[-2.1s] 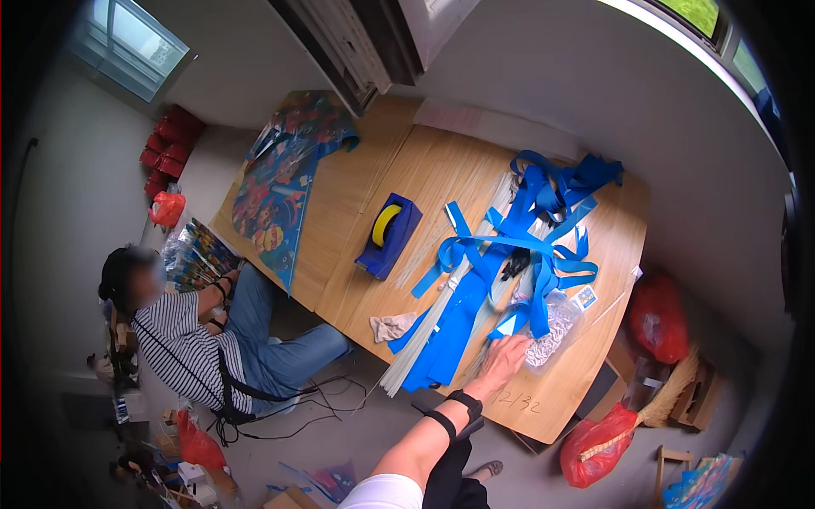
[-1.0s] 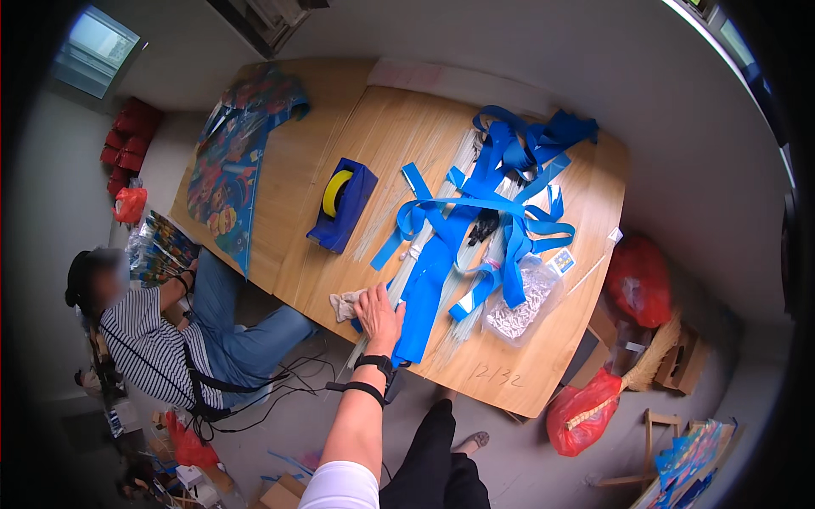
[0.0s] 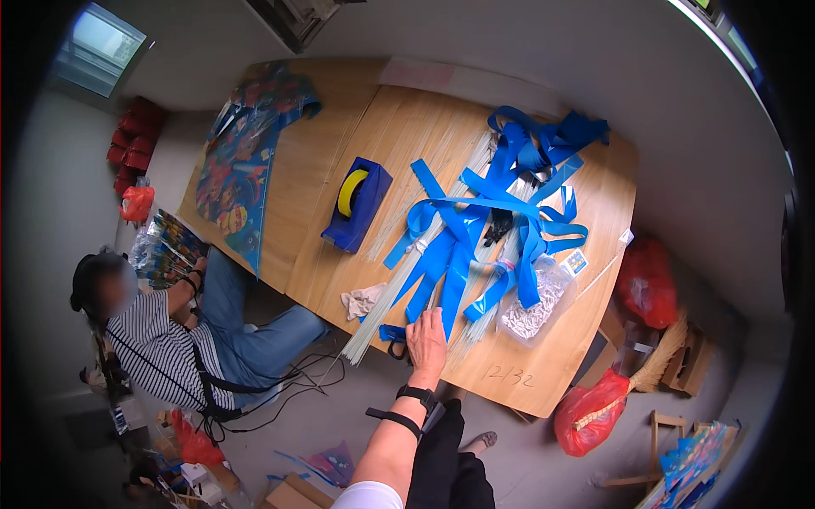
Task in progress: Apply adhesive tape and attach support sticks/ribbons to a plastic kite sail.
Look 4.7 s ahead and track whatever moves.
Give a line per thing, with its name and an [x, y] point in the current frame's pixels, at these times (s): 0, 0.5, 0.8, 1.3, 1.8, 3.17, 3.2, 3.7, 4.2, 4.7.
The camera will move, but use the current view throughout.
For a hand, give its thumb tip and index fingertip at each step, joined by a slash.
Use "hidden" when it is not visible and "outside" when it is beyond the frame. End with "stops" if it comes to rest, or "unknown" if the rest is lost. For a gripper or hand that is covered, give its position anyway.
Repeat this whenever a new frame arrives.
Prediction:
bunch of blue ribbons: hidden hidden hidden [175, 194] [332, 388] outside outside outside outside outside
wide stack of blue ribbon strips: [446, 280] [430, 305] stops
left hand: [443, 323]/[438, 307] [404, 356]/[397, 340] [391, 354]/[386, 344] [409, 332]/[387, 320] [361, 478]/[272, 385] outside outside outside unknown
right hand: outside outside outside outside [508, 502]/[507, 496] outside outside outside outside unknown

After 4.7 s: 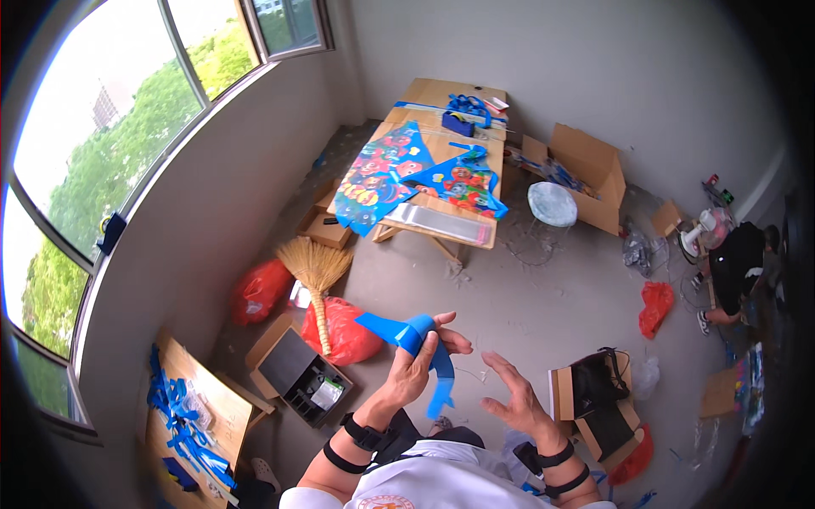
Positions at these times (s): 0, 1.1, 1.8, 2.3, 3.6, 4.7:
bunch of blue ribbons: [418, 336] [529, 230] [520, 200] [501, 213] hidden hidden
left hand: [432, 332]/[450, 311] [526, 158]/[530, 161] [493, 139]/[497, 135] [469, 165]/[472, 160] [529, 225]/[529, 229] [563, 233]/[563, 239]
right hand: [477, 405]/[489, 356] [567, 208]/[568, 216] [548, 149]/[549, 157] [522, 140]/[522, 147] [589, 205]/[590, 209] [578, 211]/[579, 211]

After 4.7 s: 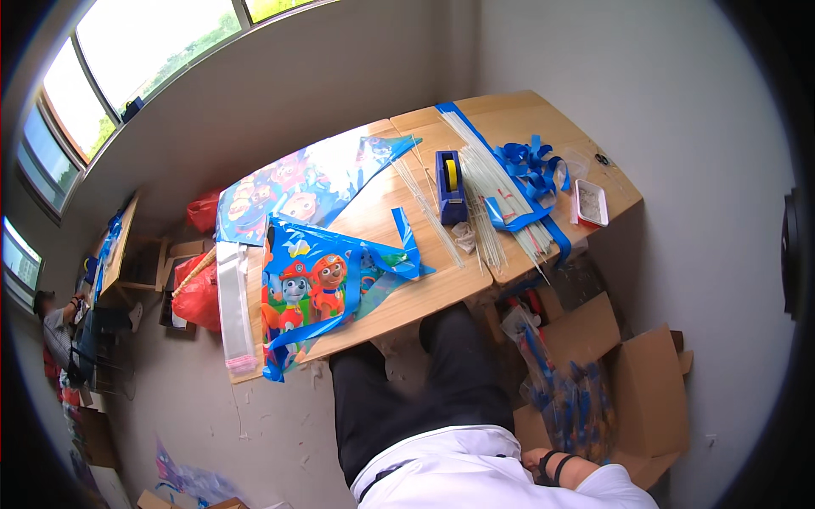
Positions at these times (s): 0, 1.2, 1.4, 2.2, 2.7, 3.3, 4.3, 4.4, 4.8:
bunch of blue ribbons: hidden [300, 400] [338, 296] [399, 360] [369, 354] [366, 374] [359, 370] [364, 357] [348, 327]
left hand: [377, 486]/[370, 487] [316, 410]/[309, 375] [351, 303]/[367, 278] [363, 343]/[373, 345] [342, 338]/[352, 345] [342, 356]/[350, 358] [363, 378]/[370, 383] [373, 361]/[382, 366] [384, 350]/[397, 318]
right hand: [523, 471]/[526, 472] [473, 352]/[472, 347] [379, 364]/[370, 317] [501, 483]/[515, 492] outside [526, 496]/[524, 498] [554, 481]/[553, 478] [552, 471]/[552, 468] [527, 374]/[528, 365]

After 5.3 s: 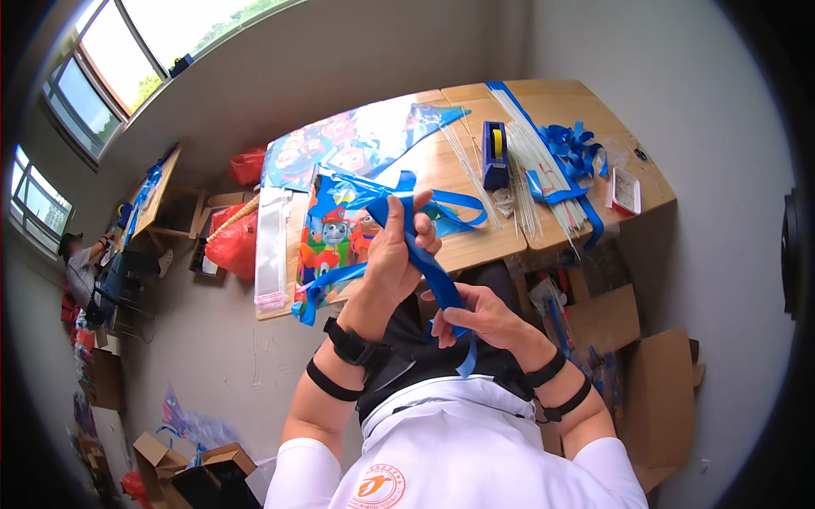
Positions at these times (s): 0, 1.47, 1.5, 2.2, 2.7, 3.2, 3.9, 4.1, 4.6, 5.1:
bunch of blue ribbons: [427, 265] [502, 221] [499, 215] [540, 204] [524, 172] [546, 173] [582, 169] [575, 170] [574, 162] [574, 162]
single blue ribbon: [560, 196] [560, 196] [560, 196] [560, 196] [559, 181] [591, 122] hidden hidden hidden hidden
single blue ribbon: hidden hidden hidden hidden hidden hidden hidden hidden [588, 198] [575, 186]
left hand: [391, 196]/[429, 194] [496, 185]/[519, 196] [491, 173]/[515, 182] [497, 142]/[510, 147] [485, 146]/[501, 155] [533, 133]/[547, 140] [523, 163]/[512, 155] [480, 222]/[488, 212] [454, 277]/[462, 273] [460, 263]/[475, 269]
right hand: [445, 310]/[428, 301] [480, 282]/[470, 273] [481, 274]/[466, 271] [577, 257]/[566, 271] [588, 180]/[588, 180] [541, 225]/[526, 226] [587, 192]/[589, 199] [587, 191]/[591, 192] [590, 192]/[594, 197] [579, 180]/[567, 185]

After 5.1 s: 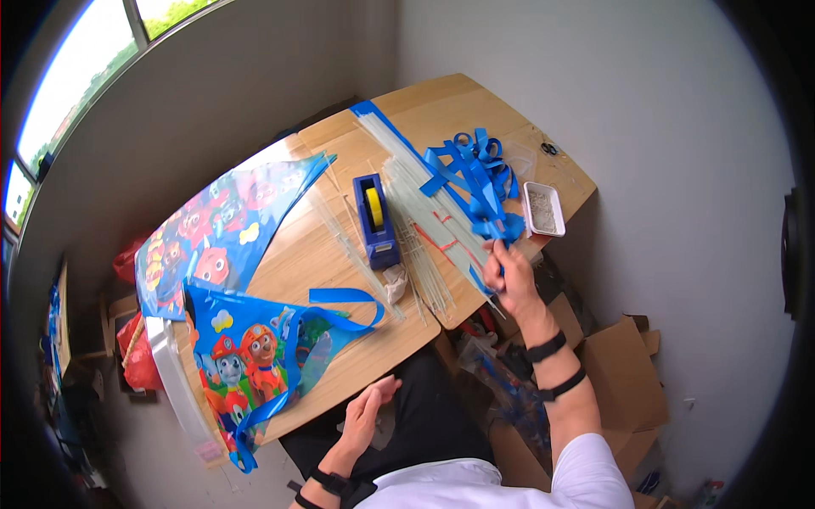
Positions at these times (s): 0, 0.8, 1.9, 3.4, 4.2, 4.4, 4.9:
single blue ribbon: [494, 248] [398, 433] [378, 419] [303, 432] [312, 401] [310, 394] [332, 381]
blue kite tail ribbon: [369, 312] [369, 312] [369, 312] [373, 303] [257, 350] stops
left hand: [374, 389]/[394, 379] [374, 411]/[389, 403] [362, 448]/[383, 451] [291, 406]/[308, 414] [332, 402]/[324, 391] [308, 385]/[283, 365] [315, 388]/[312, 356]
right hand: [499, 240]/[484, 248] [398, 430]/[409, 456] [379, 426]/[391, 450] [389, 341]/[387, 321] [340, 305]/[342, 294] [351, 305]/[359, 302] [367, 325]/[369, 323]

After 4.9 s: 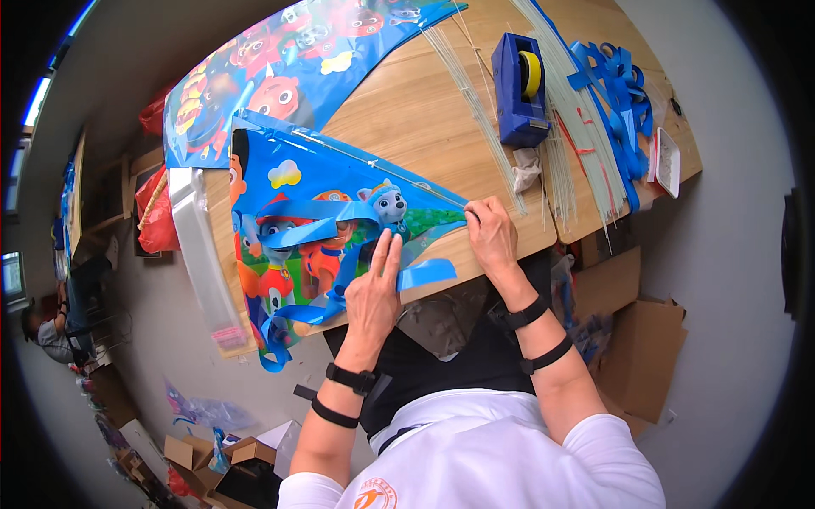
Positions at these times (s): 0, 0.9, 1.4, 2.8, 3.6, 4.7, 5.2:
single blue ribbon: [414, 276] [432, 311] [439, 332] [445, 312] [424, 282] [437, 273] [435, 274]
left hand: [387, 280]/[395, 239] [442, 316]/[462, 340] [453, 327]/[461, 324] [435, 293]/[452, 288] [394, 269]/[412, 244] [415, 268]/[435, 244] [418, 267]/[434, 242]
right hand: [469, 214]/[472, 211] [450, 299]/[444, 303] [472, 322]/[470, 318] [459, 286]/[454, 286] [446, 240]/[445, 244] [458, 237]/[452, 221] [461, 241]/[454, 224]

